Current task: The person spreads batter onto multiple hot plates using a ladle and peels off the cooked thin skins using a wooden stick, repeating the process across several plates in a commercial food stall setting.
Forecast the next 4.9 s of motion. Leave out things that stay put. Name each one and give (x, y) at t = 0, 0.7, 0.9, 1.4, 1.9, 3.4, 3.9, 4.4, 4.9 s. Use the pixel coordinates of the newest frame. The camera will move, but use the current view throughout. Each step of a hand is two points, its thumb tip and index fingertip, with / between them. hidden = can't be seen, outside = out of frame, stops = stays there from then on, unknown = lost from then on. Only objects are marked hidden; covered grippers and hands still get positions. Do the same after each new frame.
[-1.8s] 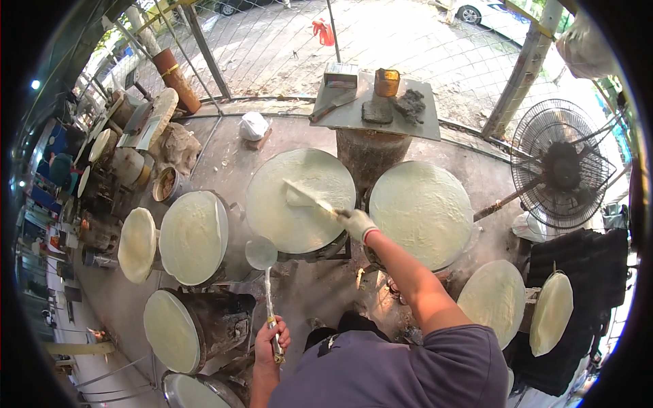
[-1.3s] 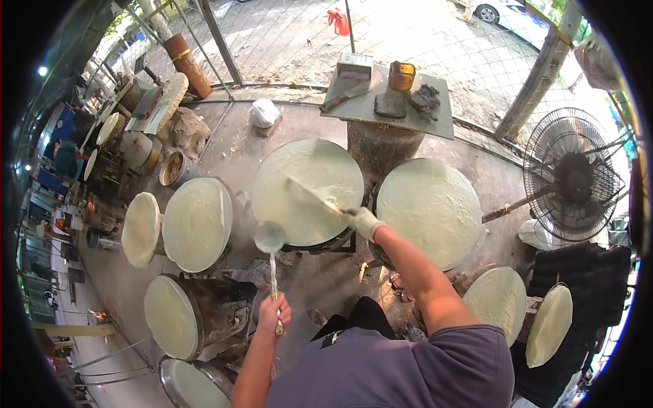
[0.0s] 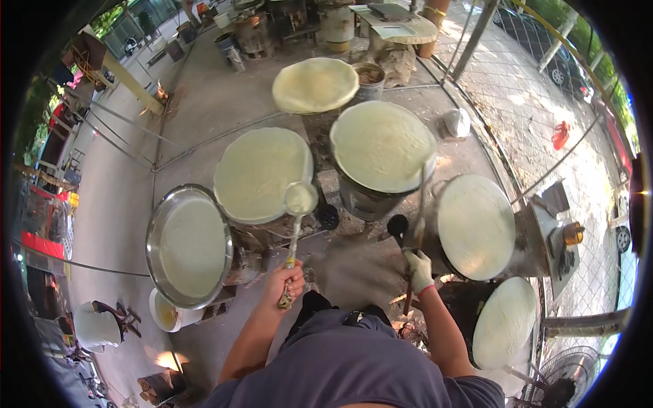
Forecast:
long-handled metal ladle: (296, 233) (189, 234) (197, 235) (206, 309) (217, 356) (193, 320) (188, 281) (178, 263) (171, 257)
flat wooden spreader stick: (418, 240) (281, 179) (207, 240) (234, 334) (247, 370) (227, 344) (214, 309) (197, 290) (188, 283)
thin round cooked skin: (262, 174) (262, 174) (262, 174) (262, 174) (262, 174) (262, 174) (263, 175) (268, 177) (244, 162)
left hand: (298, 269)/(303, 265) (193, 252)/(197, 252) (199, 258)/(208, 259) (220, 331)/(225, 328) (227, 374)/(232, 368) (208, 344)/(213, 340) (195, 304)/(203, 301) (182, 284)/(189, 283) (177, 277)/(182, 277)
right hand: (406, 250)/(407, 251) (271, 182)/(279, 176) (225, 237)/(222, 220) (270, 262)/(272, 263) (313, 229)/(313, 231) (315, 163)/(320, 159) (302, 166)/(302, 169) (306, 158)/(311, 160) (263, 142)/(267, 142)

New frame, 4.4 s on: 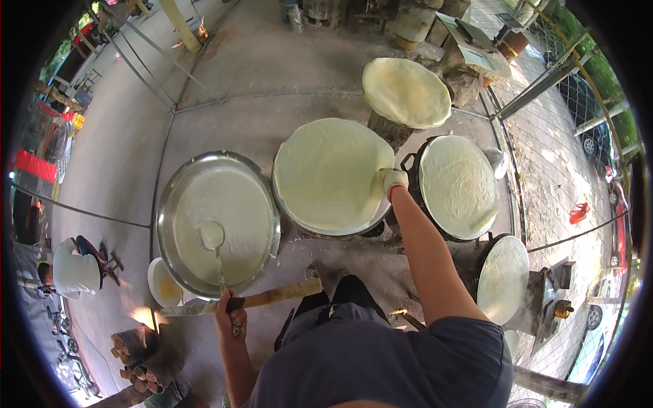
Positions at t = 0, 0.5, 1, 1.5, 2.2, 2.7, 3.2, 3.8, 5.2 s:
long-handled metal ladle: (219, 265) (209, 254) (246, 246) (319, 209) (268, 226) (253, 229) (254, 218) (228, 231) (89, 193)
flat wooden spreader stick: (243, 303) (230, 291) (265, 279) (329, 253) (285, 263) (279, 263) (281, 255) (247, 263) (153, 197)
thin round cooked skin: (333, 174) (330, 163) (377, 177) (459, 185) (491, 149) (436, 54) hidden hidden hidden
thin round cooked skin: (458, 187) (458, 187) (458, 187) (465, 175) (478, 153) (430, 61) (405, 90) stops
left hand: (223, 292)/(232, 292) (215, 281)/(221, 281) (247, 270)/(255, 270) (310, 235)/(319, 237) (265, 247)/(272, 250) (258, 254)/(265, 253) (263, 245)/(268, 246) (242, 261)/(248, 266) (113, 234)/(112, 231)
right hand: (383, 170)/(386, 174) (369, 152)/(369, 152) (423, 175)/(421, 175) (491, 203)/(496, 205) (518, 152)/(515, 151) (459, 50)/(458, 48) (412, 113)/(410, 110) (251, 269)/(244, 260) (157, 201)/(157, 207)

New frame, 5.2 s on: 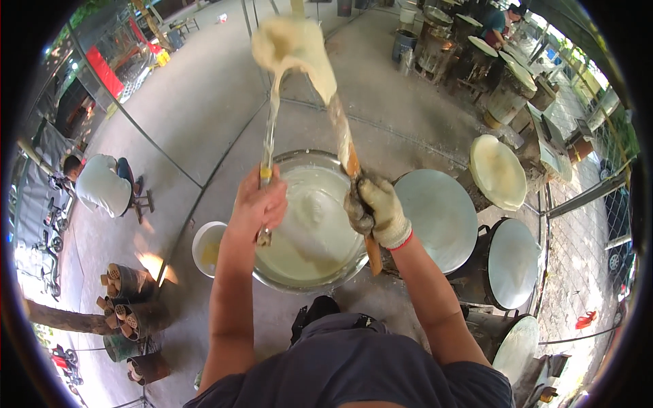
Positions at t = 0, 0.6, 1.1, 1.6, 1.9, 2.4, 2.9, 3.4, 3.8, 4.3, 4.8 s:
long-handled metal ladle: (271, 122) (485, 280) (546, 278) (522, 257) (520, 241) (519, 230) (506, 231) (495, 239) (492, 222) (481, 268) (483, 281)
flat wooden spreader stick: (354, 173) (476, 314) (514, 322) (512, 296) (513, 284) (516, 291) (518, 273) (530, 277) (526, 272) (525, 274) (510, 288)
left hand: (280, 180)/(277, 177) (475, 289)/(469, 290) (530, 294)/(529, 291) (507, 260)/(509, 255) (502, 241)/(505, 238) (494, 229)/(507, 222) (476, 226)/(492, 224) (468, 249)/(481, 241) (476, 262)/(472, 257) (461, 298)/(461, 288) (460, 313)/(463, 301)
right hand: (361, 180)/(349, 183) (474, 329)/(478, 315) (513, 325)/(513, 320) (513, 296)/(511, 293) (513, 285)/(510, 282) (516, 292)/(514, 292) (520, 278)/(516, 276) (531, 281)/(528, 278) (528, 272)/(523, 272) (525, 277)/(521, 280) (513, 295)/(512, 298)

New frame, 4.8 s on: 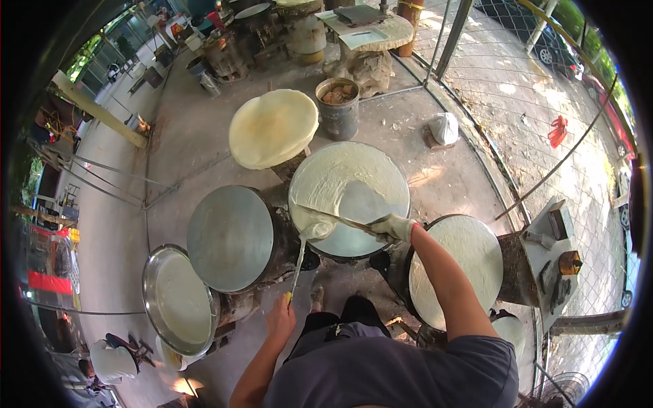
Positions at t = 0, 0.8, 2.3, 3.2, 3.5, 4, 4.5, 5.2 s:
long-handled metal ladle: (301, 255) (184, 233) (242, 299) (252, 275) (270, 274) (295, 287) (297, 253) (298, 261)
flat wooden spreader stick: (359, 226) (301, 250) (372, 257) (382, 241) (378, 242) (399, 216) (374, 245) (352, 257)
left hand: (292, 306)/(287, 294) (194, 288)/(200, 283) (252, 347)/(256, 338) (245, 316)/(250, 309) (258, 314)/(264, 308) (285, 322)/(289, 319) (301, 283)/(298, 285) (295, 287)/(298, 289)
right hand: (371, 230)/(374, 233) (298, 257)/(299, 252) (372, 271)/(371, 270) (381, 251)/(383, 245) (377, 247)/(378, 241) (389, 223)/(388, 219) (386, 256)/(380, 254) (361, 265)/(360, 256)

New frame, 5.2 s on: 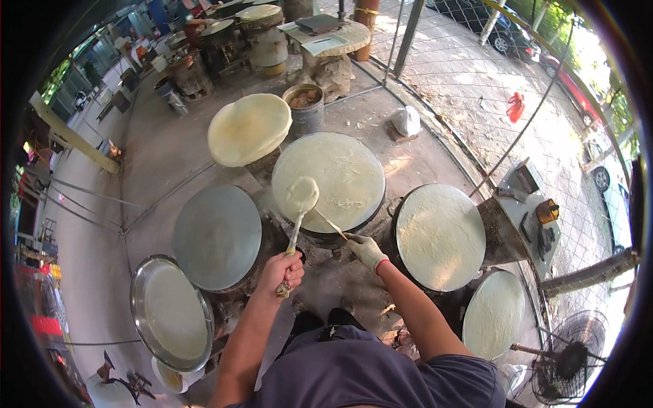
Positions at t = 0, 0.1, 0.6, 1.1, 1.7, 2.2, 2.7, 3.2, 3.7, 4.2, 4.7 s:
long-handled metal ladle: (296, 227) (274, 241) (220, 227) (202, 219) (183, 221) (174, 241) (176, 271) (163, 283) (189, 293) (214, 302) (207, 304)
flat wooden spreader stick: (342, 234) (359, 234) (288, 238) (256, 238) (237, 230) (220, 234) (221, 233) (213, 236) (234, 253) (237, 229) (245, 261)
left hand: (296, 254)/(299, 256) (277, 272)/(281, 273) (229, 259)/(226, 256) (200, 243)/(199, 238) (176, 253)/(176, 235) (165, 277)/(167, 259) (171, 309)/(169, 291) (184, 315)/(178, 310) (206, 327)/(199, 322) (231, 345)/(221, 335) (220, 347)/(210, 336)
right hand: (352, 240)/(349, 232) (360, 242)/(357, 234) (290, 248)/(291, 237) (254, 249)/(260, 241) (238, 237)/(243, 233) (227, 240)/(231, 236) (225, 237)/(229, 235) (222, 237)/(225, 239) (239, 244)/(250, 245) (235, 229)/(244, 231) (252, 259)/(257, 262)

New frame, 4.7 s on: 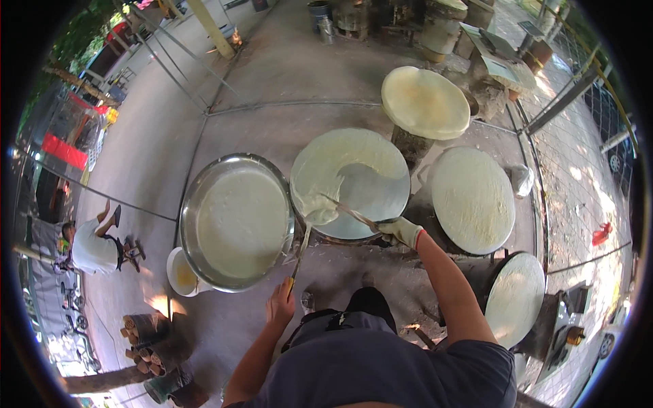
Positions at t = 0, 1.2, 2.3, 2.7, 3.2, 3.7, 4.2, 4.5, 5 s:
long-handled metal ladle: (304, 244) (202, 272) (288, 270) (276, 262) (288, 254) (309, 272) (314, 223) (308, 221) (315, 270)
flat wooden spreader stick: (369, 223) (346, 250) (396, 234) (394, 228) (382, 217) (383, 207) (392, 239) (366, 250) (408, 297)
left hand: (290, 294)/(286, 277) (215, 312)/(214, 305) (285, 311)/(291, 304) (271, 302)/(277, 298) (280, 293)/(287, 288) (303, 306)/(310, 303) (323, 255)/(319, 263) (305, 249)/(310, 253) (306, 300)/(303, 302)
right hand: (379, 226)/(380, 231) (336, 257)/(337, 258) (399, 246)/(401, 242) (393, 230)/(396, 220) (384, 226)/(387, 218) (387, 216)/(385, 211) (386, 248)/(382, 244) (366, 250)/(366, 244) (402, 305)/(407, 297)

